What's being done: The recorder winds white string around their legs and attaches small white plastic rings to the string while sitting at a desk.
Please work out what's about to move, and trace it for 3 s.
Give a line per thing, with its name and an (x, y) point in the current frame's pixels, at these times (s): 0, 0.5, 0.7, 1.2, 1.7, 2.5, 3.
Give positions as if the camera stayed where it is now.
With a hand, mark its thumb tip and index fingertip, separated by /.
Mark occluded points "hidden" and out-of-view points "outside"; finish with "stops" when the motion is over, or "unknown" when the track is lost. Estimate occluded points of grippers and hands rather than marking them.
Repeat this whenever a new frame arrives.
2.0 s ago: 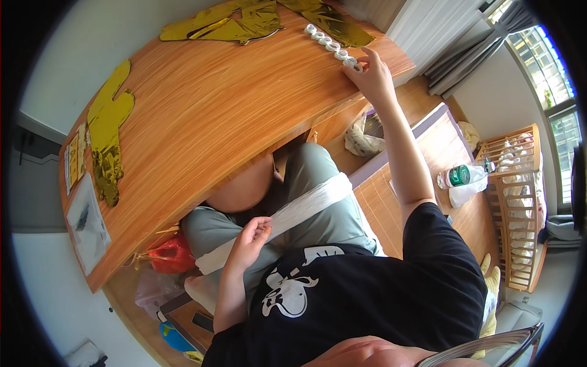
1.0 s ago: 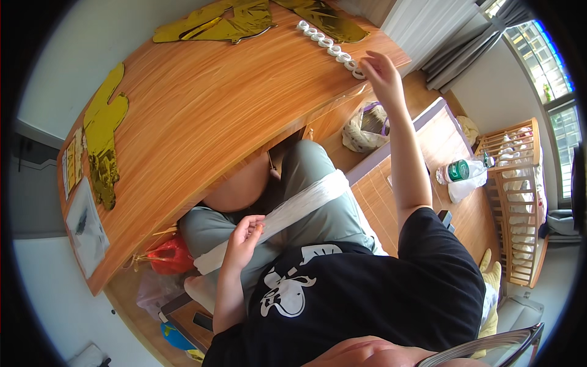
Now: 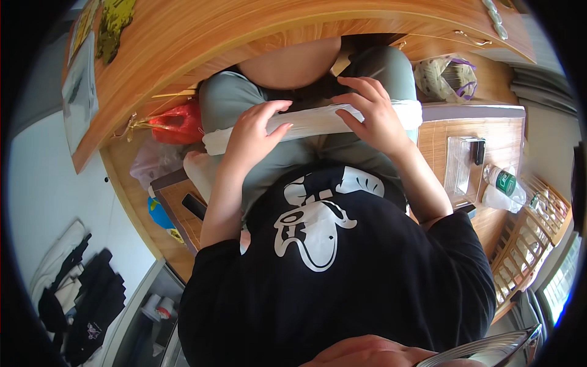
length of white string: hidden hidden hidden hidden hidden (256, 123) (221, 108)
left hand: (288, 124)/(287, 103) (306, 130)/(304, 121) (307, 130)/(305, 123) (309, 128)/(306, 123) (306, 124)/(305, 120) (202, 130)/(201, 128) (181, 97)/(188, 120)
right hand: (345, 111)/(342, 98) (330, 126)/(330, 119) (329, 128)/(327, 121) (328, 124)/(328, 120) (325, 126)/(326, 121) (330, 123)/(330, 117) (272, 113)/(272, 102)

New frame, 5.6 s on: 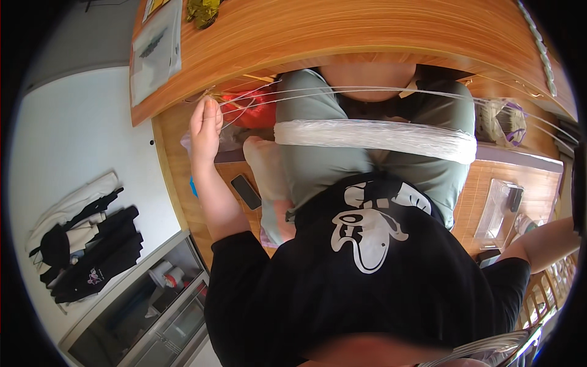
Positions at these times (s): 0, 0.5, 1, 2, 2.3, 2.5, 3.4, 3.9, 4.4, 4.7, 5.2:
length of white string: (367, 88) (368, 94) (406, 118) (374, 125) (386, 122) (383, 121) (380, 123) (373, 114) (383, 108) (358, 107) (334, 132)
left hand: (210, 100)/(216, 113) (205, 102)/(212, 115) (243, 118)/(236, 108) (359, 107)/(357, 82) (371, 117)/(375, 100) (380, 120)/(381, 102) (372, 121)/(373, 91) (343, 105)/(357, 75) (365, 135)/(347, 71) (325, 125)/(329, 67) (325, 137)/(337, 91)

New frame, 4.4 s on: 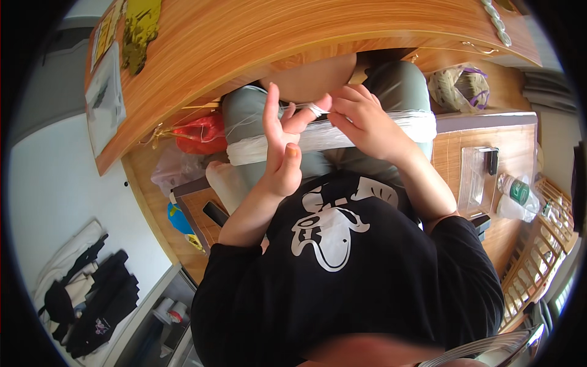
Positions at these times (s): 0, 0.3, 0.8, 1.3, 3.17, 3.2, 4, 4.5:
length of white string: (315, 110) (291, 115) (271, 147) (236, 97) (282, 128) (275, 134) (311, 124) (324, 117)
left hand: (291, 146)/(269, 84) (249, 146)/(249, 85) (253, 157)/(258, 108) (266, 120)/(220, 90) (197, 156)/(243, 88) (195, 145)/(249, 89) (235, 142)/(284, 81) (299, 154)/(295, 82)
right hand: (336, 119)/(337, 117) (355, 111)/(354, 111) (427, 82)/(416, 89) (481, 147)/(476, 162) (394, 172)/(395, 174) (396, 160)/(396, 162) (355, 153)/(355, 154) (344, 193)/(347, 191)

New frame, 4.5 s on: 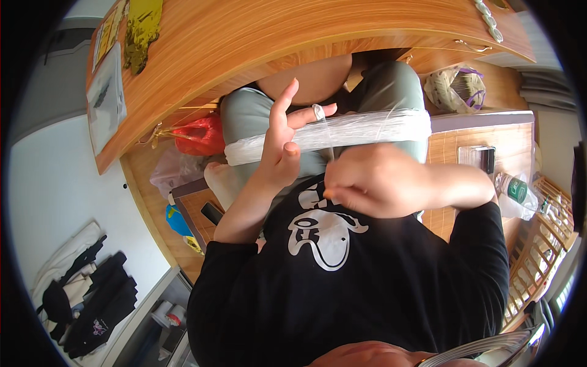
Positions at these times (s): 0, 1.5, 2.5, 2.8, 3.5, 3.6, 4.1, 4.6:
length of white string: (318, 113) (322, 124) (329, 130) (327, 129) (331, 134) (334, 135) (347, 144) (353, 140)
left hand: (293, 147)/(291, 80) (323, 132)/(301, 89) (325, 138)/(321, 98) (325, 137)/(319, 96) (330, 153)/(320, 94) (332, 155)/(320, 93) (335, 163)/(320, 92) (344, 154)/(329, 93)
right hand: (338, 187)/(342, 185) (336, 147)/(335, 152) (336, 163)/(335, 157) (347, 144)/(342, 130) (343, 141)/(342, 133) (345, 141)/(344, 133) (353, 149)/(349, 143) (352, 149)/(352, 142)

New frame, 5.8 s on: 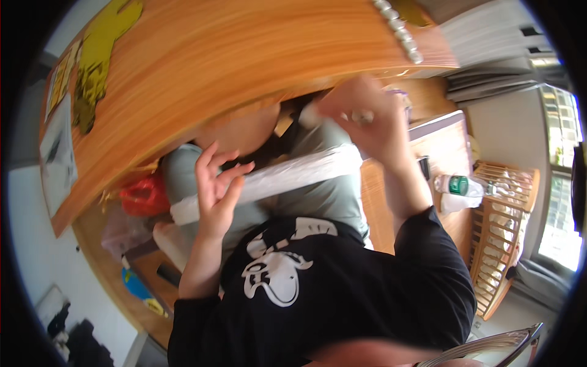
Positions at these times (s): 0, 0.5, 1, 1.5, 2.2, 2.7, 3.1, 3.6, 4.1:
length of white string: (310, 116) outside outside hidden hidden hidden hidden hidden hidden
left hand: (240, 179)/(215, 144) (229, 181)/(213, 153) (229, 178)/(217, 151) (205, 209)/(221, 187) (205, 339)/(240, 318) (243, 170)/(239, 164) (247, 174)/(245, 162) (246, 170)/(245, 165) (238, 166)/(237, 165)
right hand: (331, 103)/(328, 94) outside outside (380, 5)/outside (305, 169)/(304, 164) (271, 161)/(272, 163) (262, 167)/(258, 166) (265, 158)/(266, 158) (267, 156)/(271, 160)

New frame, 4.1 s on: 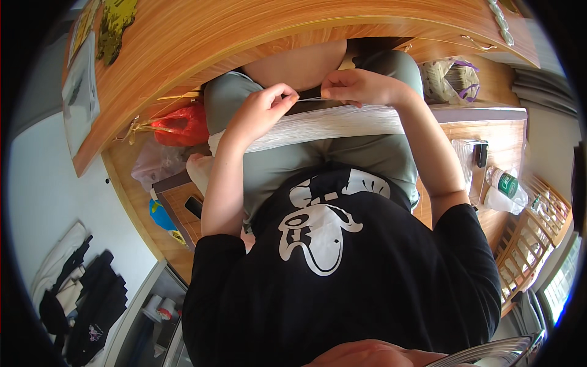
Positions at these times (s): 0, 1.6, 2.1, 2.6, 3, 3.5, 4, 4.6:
length of white string: (310, 99) (288, 39) (149, 165) (303, 32) (313, 76) (319, 77) (307, 69) (300, 78)
left hand: (293, 100)/(291, 100) (67, 192)/(75, 197) (40, 220)/(48, 223) (72, 190)/(76, 194) (166, 155)/(153, 153) (310, 85)/(318, 87) (292, 65)/(298, 61) (296, 82)/(297, 73)

